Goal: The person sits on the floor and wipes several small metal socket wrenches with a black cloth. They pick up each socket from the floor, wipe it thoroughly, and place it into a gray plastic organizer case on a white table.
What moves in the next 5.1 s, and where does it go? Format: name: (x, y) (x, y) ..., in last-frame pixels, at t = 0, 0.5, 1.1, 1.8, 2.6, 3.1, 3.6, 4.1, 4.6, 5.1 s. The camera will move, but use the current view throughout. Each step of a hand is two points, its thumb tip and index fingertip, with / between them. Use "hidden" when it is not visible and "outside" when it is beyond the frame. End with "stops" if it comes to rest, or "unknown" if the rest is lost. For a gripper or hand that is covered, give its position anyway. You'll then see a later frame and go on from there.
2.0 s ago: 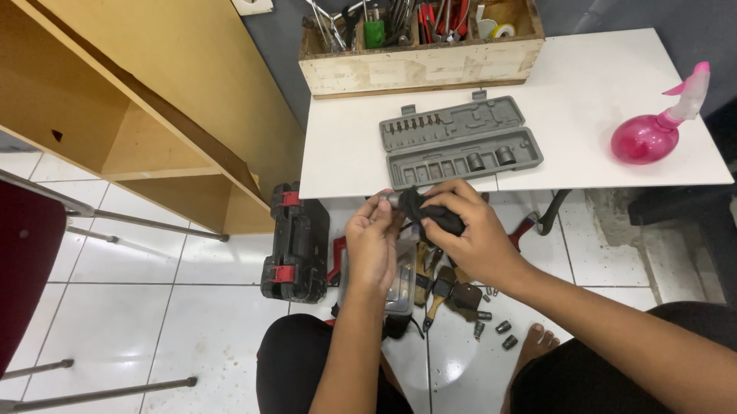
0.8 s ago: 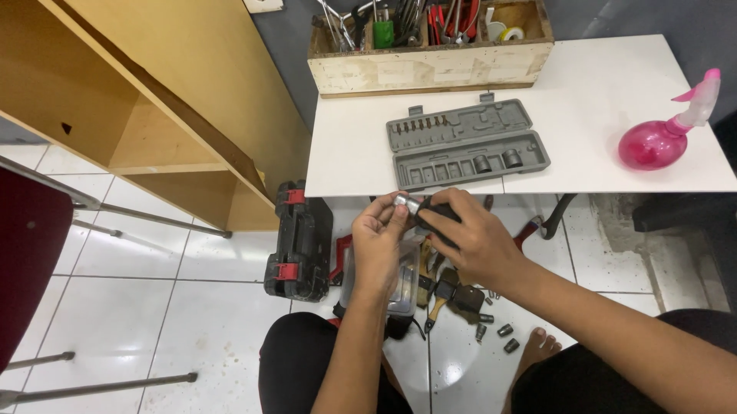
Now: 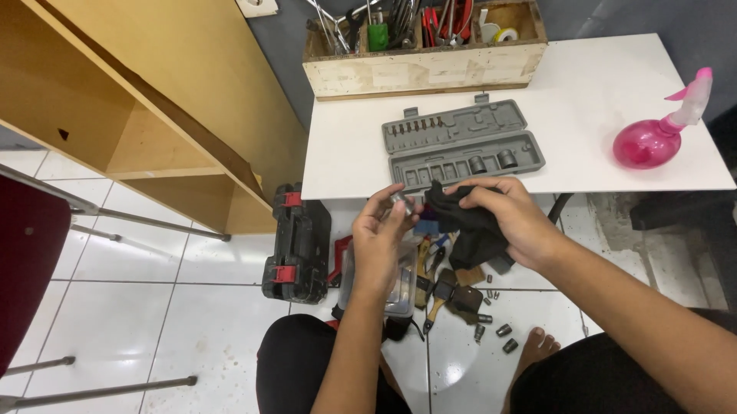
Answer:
black cloth: (470, 227) (446, 219) (439, 215) (437, 233) (437, 244) (443, 228) (442, 255) (431, 211) (430, 208) (475, 234)
silver metal socket: (402, 204) (415, 216) (417, 211) (407, 202) (411, 209) (408, 206) (410, 207) (409, 210) (408, 205) (413, 219)
left hand: (404, 202)/(404, 186) (428, 217)/(429, 203) (419, 213)/(424, 202) (399, 199)/(410, 189) (410, 204)/(415, 195) (405, 204)/(412, 190) (406, 202)/(415, 190) (425, 208)/(420, 197) (407, 197)/(415, 194) (404, 195)/(412, 203)
right hand: (457, 203)/(443, 193) (443, 226)/(429, 210) (441, 216)/(425, 212) (433, 209)/(426, 200) (427, 223)/(415, 212) (420, 229)/(412, 209) (424, 236)/(412, 217) (428, 229)/(413, 188) (435, 217)/(423, 180) (456, 214)/(446, 201)

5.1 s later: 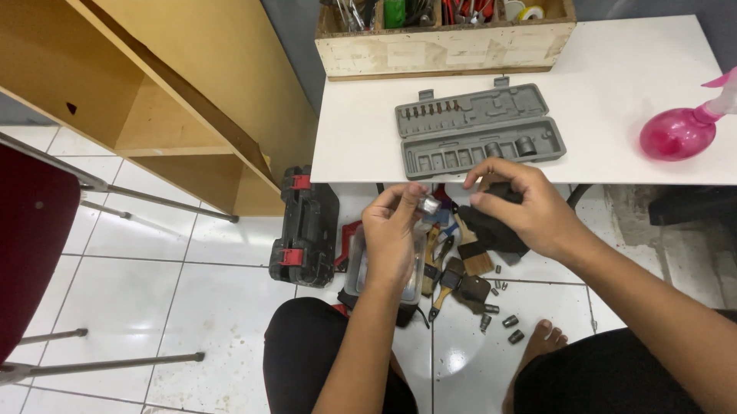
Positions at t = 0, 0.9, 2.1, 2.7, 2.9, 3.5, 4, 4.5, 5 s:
black cloth: (493, 223) (461, 244) (429, 216) stops
silver metal socket: (428, 205) (423, 170) (412, 197) stops
larger silver metal socket: (493, 151) (493, 151) (493, 151) (496, 149) (498, 147) (507, 128) (506, 143) (498, 124) (495, 147)
left hand: (420, 180)/(428, 188) (410, 164)/(415, 136) (405, 188)/(420, 188) stops
right hand: (474, 202)/(464, 187) (424, 249)/(434, 227) (461, 191)/(456, 180) (490, 155)/(506, 154) (492, 151)/(502, 151) (506, 135)/(494, 118) (507, 154)/(489, 128) (498, 127)/(503, 125) (484, 156)/(501, 150)

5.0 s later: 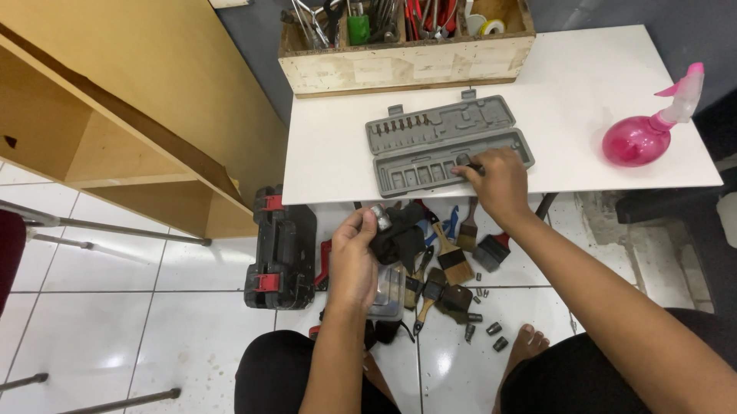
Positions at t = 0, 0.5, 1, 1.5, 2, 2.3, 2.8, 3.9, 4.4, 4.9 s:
black cloth: (398, 236) (397, 237) (398, 237) (399, 238) (402, 238) (404, 240) (409, 248) (394, 246) stops
silver metal socket: (380, 217) (379, 217) (380, 218) (382, 218) (384, 218) (391, 216) (400, 217) (446, 161) (440, 169) (439, 172)
left hand: (370, 207)/(386, 206) (368, 208)/(383, 207) (369, 209)/(384, 209) (373, 207)/(388, 212) (374, 207)/(389, 211) (383, 207)/(396, 209) (404, 222)/(399, 212) (381, 215)/(393, 213) stops
right hand: (455, 169)/(471, 162) (460, 171)/(471, 166) (463, 172)/(469, 171) (461, 189)/(450, 167) (450, 208)/(443, 175) (419, 205)/(399, 174) (411, 226)/(393, 215) (447, 177)/(445, 155) (442, 181)/(444, 166) (442, 178)/(437, 166)

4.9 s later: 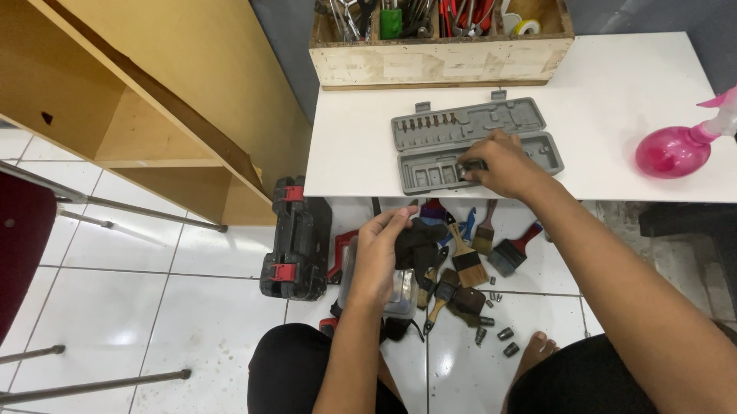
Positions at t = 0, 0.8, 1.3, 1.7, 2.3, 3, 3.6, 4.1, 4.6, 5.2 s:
black cloth: (416, 247) (419, 241) (431, 246) (459, 290) (468, 329) (438, 290) (431, 242) (437, 248) (443, 254) (436, 245)
small silver metal socket: (480, 335) (480, 335) (480, 335) (480, 335) (471, 304) (461, 267) (471, 242) (474, 240) (476, 252) (480, 256)
left hand: (406, 211)/(416, 209) (409, 212)/(419, 208) (439, 237)/(432, 210) (455, 273)/(458, 265) (479, 301)/(473, 313) (460, 267)/(453, 253) (477, 247)/(472, 214) (489, 263)/(463, 226) (500, 268)/(485, 223) (493, 254)/(476, 222)
right hand: (467, 178)/(462, 165) (480, 160)/(469, 148) (455, 242)/(442, 244) (466, 282)/(459, 286) (488, 324)/(480, 314) (467, 269)/(458, 261) (471, 235)/(467, 218) (479, 219)/(474, 206) (485, 225)/(480, 213) (437, 280)/(432, 241)

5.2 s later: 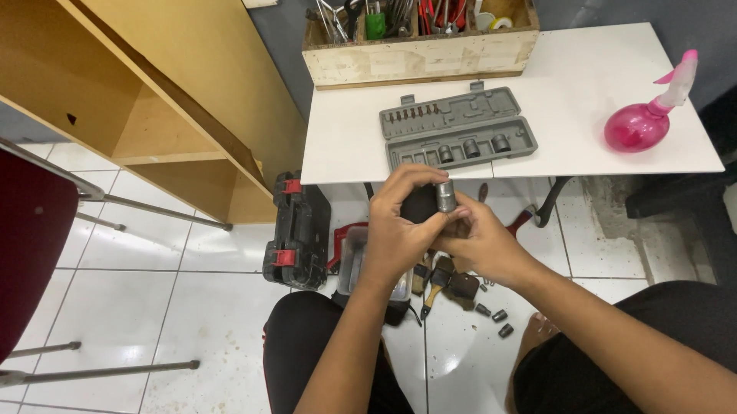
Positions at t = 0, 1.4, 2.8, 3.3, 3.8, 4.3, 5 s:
black cloth: (419, 207) (465, 172) (467, 201) (464, 201) (460, 205) (464, 207) (463, 179)
small silver metal socket: (446, 195) (438, 198) (447, 214) (445, 214) (436, 206) (444, 209) (440, 194)
left hand: (465, 207)/(448, 179) (464, 210)/(447, 181) (469, 237)/(443, 207) (468, 237)/(441, 206) (465, 223)/(433, 196) (473, 226)/(442, 201) (464, 215)/(438, 181)
right hand: (423, 242)/(417, 209) (466, 201)/(471, 166) (451, 202)/(451, 199) (445, 204)/(448, 200) (447, 206)/(446, 202) (454, 209)/(453, 203) (453, 188)/(458, 163)

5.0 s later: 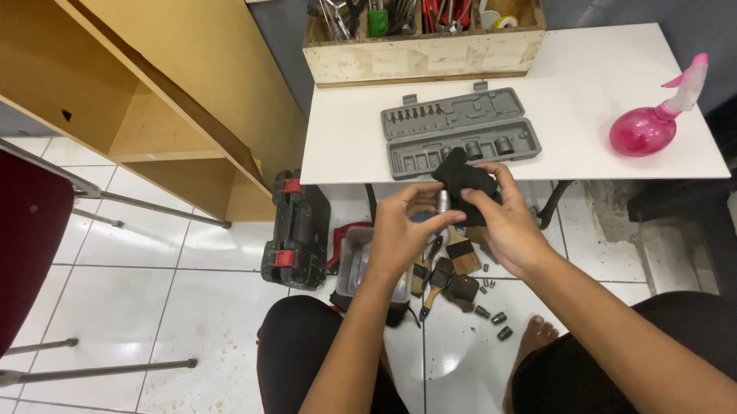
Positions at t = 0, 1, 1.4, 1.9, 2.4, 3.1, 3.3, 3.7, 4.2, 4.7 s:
black cloth: (466, 184) (460, 191) (461, 198) (458, 191) (445, 218) (440, 186) (437, 179) (450, 212) (454, 224) (453, 216)
small silver metal socket: (443, 201) (431, 199) (431, 195) (416, 184) (423, 190) (405, 188) (408, 188) (428, 185) (439, 195) (428, 186)
left hand: (467, 221)/(440, 185) (433, 203)/(435, 175) (436, 202)/(433, 171) (416, 180)/(415, 164) (434, 189)/(435, 179) (408, 184)/(410, 177) (415, 187)/(411, 175) (434, 189)/(424, 180) (448, 198)/(446, 181) (430, 182)/(426, 174)
right hand: (456, 193)/(461, 168) (452, 202)/(440, 188) (461, 201)/(448, 189) (464, 181)/(455, 179) (441, 187)/(432, 192) (426, 207)/(421, 194) (428, 204)/(426, 190) (450, 180)/(440, 177) (457, 187)/(443, 192) (434, 204)/(444, 203)

